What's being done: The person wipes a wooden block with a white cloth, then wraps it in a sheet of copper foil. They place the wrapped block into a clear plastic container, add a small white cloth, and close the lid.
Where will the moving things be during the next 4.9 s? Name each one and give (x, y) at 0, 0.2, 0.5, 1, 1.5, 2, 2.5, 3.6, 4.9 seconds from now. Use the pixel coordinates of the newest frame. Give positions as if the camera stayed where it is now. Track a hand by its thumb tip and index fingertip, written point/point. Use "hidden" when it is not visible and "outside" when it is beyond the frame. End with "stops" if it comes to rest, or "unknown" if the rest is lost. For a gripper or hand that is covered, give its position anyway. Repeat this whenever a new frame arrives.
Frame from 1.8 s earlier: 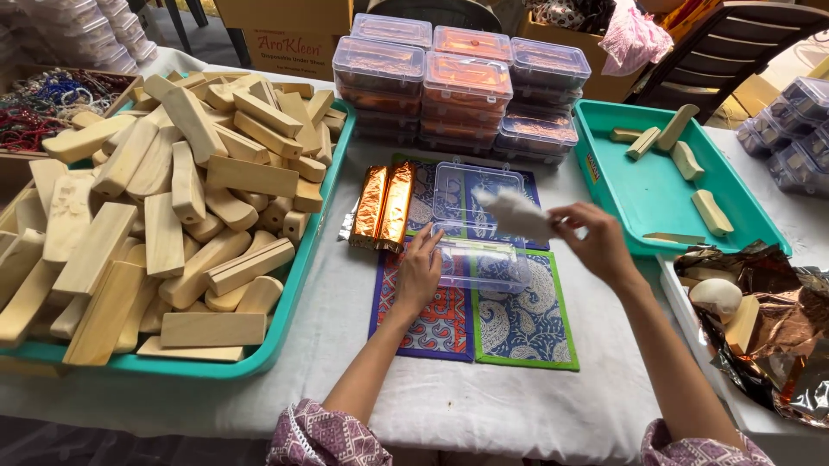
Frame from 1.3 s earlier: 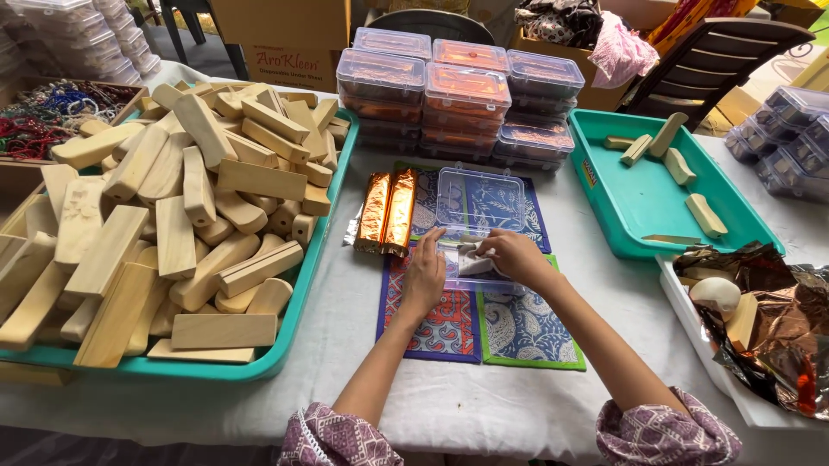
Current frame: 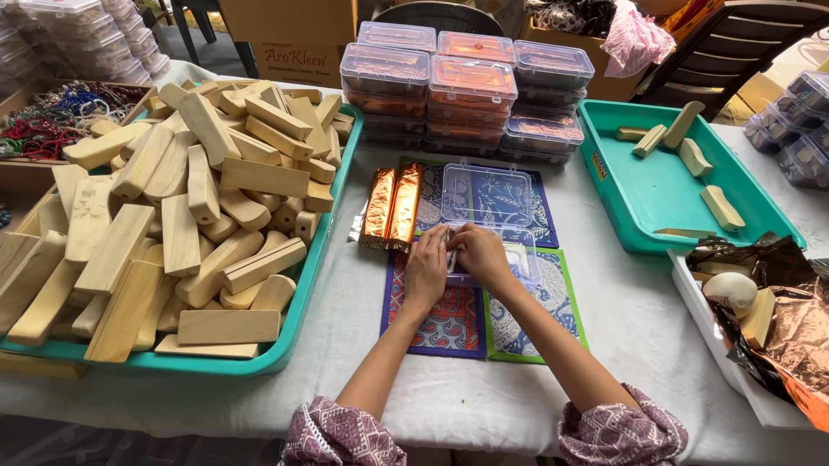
small white cloth: (453, 258) (464, 254) (489, 262) (456, 246) (485, 274) (476, 230) (636, 204) (655, 206) (655, 206)
copper foil-wrapped block: (405, 207) (405, 207) (405, 207) (405, 207) (405, 207) (405, 207) (405, 207) (405, 207) (424, 197)
left hand: (441, 242)/(444, 226) (441, 244)/(444, 227) (440, 244)/(442, 227) (440, 245)/(442, 228) (439, 244)/(441, 227) (441, 244)/(442, 229) (442, 245)/(443, 231) (420, 233)/(396, 219) (421, 228)/(400, 200)
right hand: (458, 249)/(448, 246) (482, 258)/(479, 256) (503, 272)/(501, 268) (468, 252)/(459, 245) (499, 263)/(490, 263) (492, 222)/(487, 209) (622, 209)/(643, 196) (477, 240)/(481, 219) (468, 245)/(481, 222)

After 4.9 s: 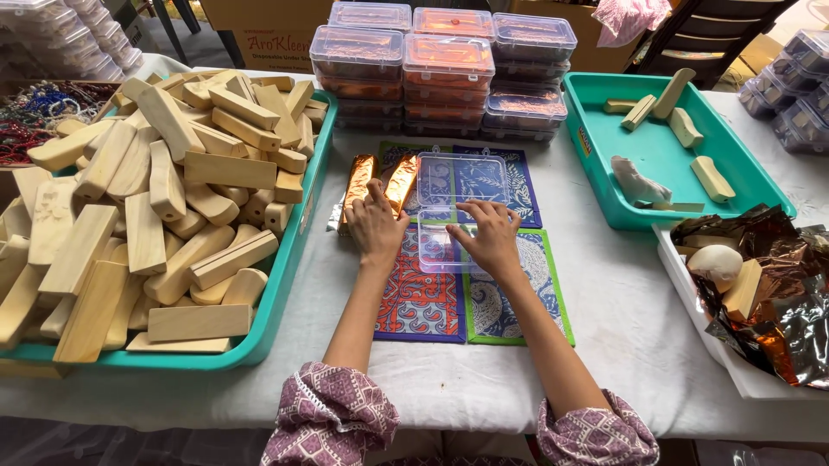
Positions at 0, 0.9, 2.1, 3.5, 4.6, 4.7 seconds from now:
copper foil-wrapped block: (400, 184) (462, 189) (453, 212) (463, 252) (457, 243) (458, 242)
left hand: (400, 215)/(376, 188) (447, 214)/(424, 203) (455, 223)/(430, 198) (468, 271)/(455, 240) (455, 265)/(445, 230) (454, 265)/(445, 230)
right hand: (446, 230)/(459, 207) (489, 204)/(475, 193) (482, 208)/(472, 206) (473, 233)/(464, 231) (488, 241)/(483, 226) (492, 237)/(486, 222)

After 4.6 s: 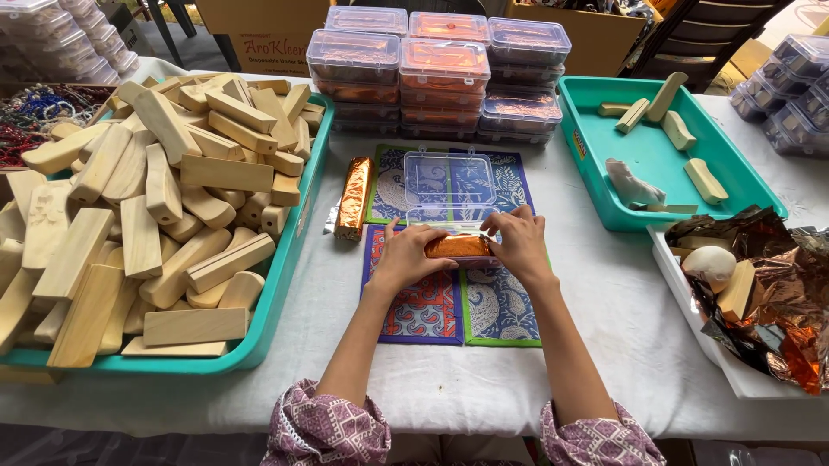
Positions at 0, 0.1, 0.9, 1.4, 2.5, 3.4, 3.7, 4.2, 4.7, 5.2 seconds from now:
left hand: (456, 268)/(446, 233) (456, 268)/(446, 233) (456, 269)/(446, 234) (421, 238)/(417, 207) (418, 232)/(416, 212) (429, 223)/(406, 238) (439, 238)/(410, 244) (426, 240)/(411, 237) (387, 212)/(358, 190) (363, 213)/(333, 195)
right hand: (489, 244)/(484, 229) (494, 239)/(488, 224) (483, 222)/(482, 213) (459, 273)/(461, 237) (460, 274)/(461, 239) (459, 272)/(461, 239) (460, 272)/(462, 239) (460, 274)/(461, 240) (459, 273)/(460, 238) (459, 273)/(457, 233)

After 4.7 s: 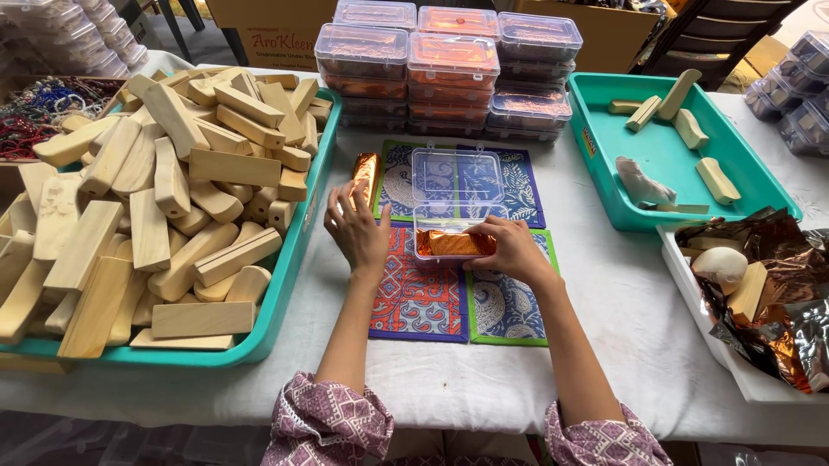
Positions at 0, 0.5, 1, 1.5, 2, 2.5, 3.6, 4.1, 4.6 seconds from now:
copper foil-wrapped block: (363, 185) (362, 191) (467, 182) (489, 189) (485, 192) (494, 189) (465, 229) stops
left hand: (395, 207)/(366, 185) (371, 208)/(342, 190) (455, 214)/(421, 187) (467, 224)/(447, 199) (466, 229)/(452, 204) (419, 194)/(406, 185) (447, 229)/(446, 211) stops
right hand: (466, 270)/(468, 235) (467, 270)/(465, 230) (474, 216)/(491, 179) (501, 203)/(494, 192) (505, 201)/(495, 191) (525, 187)/(519, 180) (470, 216)/(466, 210) (493, 215)/(486, 211) (495, 219)/(489, 210)

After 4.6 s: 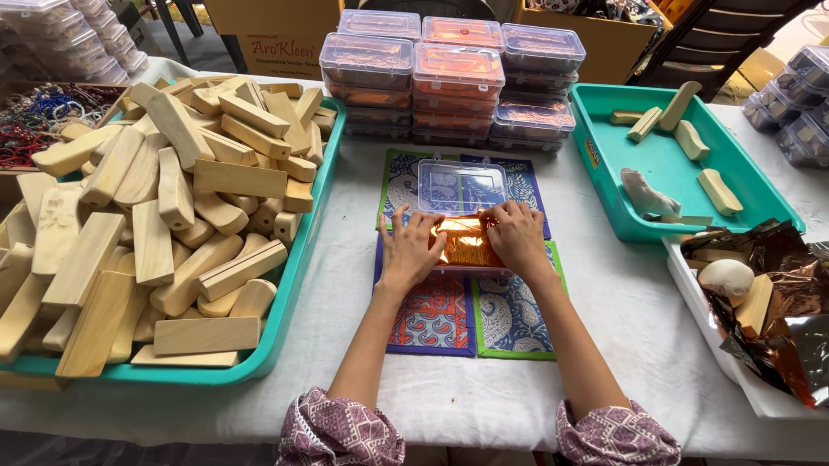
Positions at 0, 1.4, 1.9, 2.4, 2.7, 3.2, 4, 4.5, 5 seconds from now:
left hand: (444, 236)/(439, 218) (445, 231)/(443, 218) (447, 230)/(444, 219) (455, 241)/(442, 220) (452, 239)/(442, 221) (452, 239)/(440, 221) (404, 216)/(407, 218) (432, 232)/(412, 211) (434, 233)/(441, 211)
right hand: (494, 224)/(488, 215) (499, 220)/(494, 219) (527, 210)/(521, 206) (488, 240)/(486, 219) (488, 234)/(491, 212) (509, 227)/(526, 188) (509, 226)/(508, 205) (504, 233)/(504, 207) (502, 234)/(487, 225)

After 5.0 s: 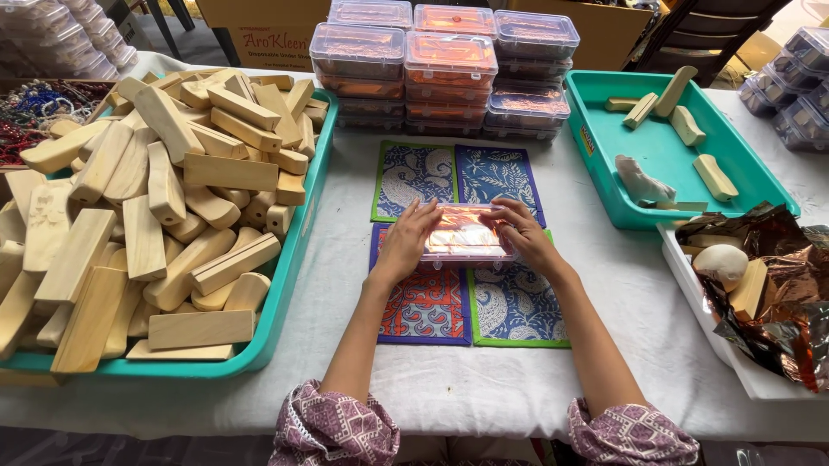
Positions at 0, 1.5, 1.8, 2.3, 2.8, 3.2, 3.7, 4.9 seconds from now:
left hand: (430, 226)/(437, 204) (451, 279)/(444, 210) stops
right hand: (499, 226)/(483, 217) (486, 277)/(480, 215) (486, 277)/(480, 214) (485, 277)/(478, 218) (485, 277)/(477, 220) (502, 257)/(506, 184) (612, 202)/(640, 185) (494, 266)/(473, 250)

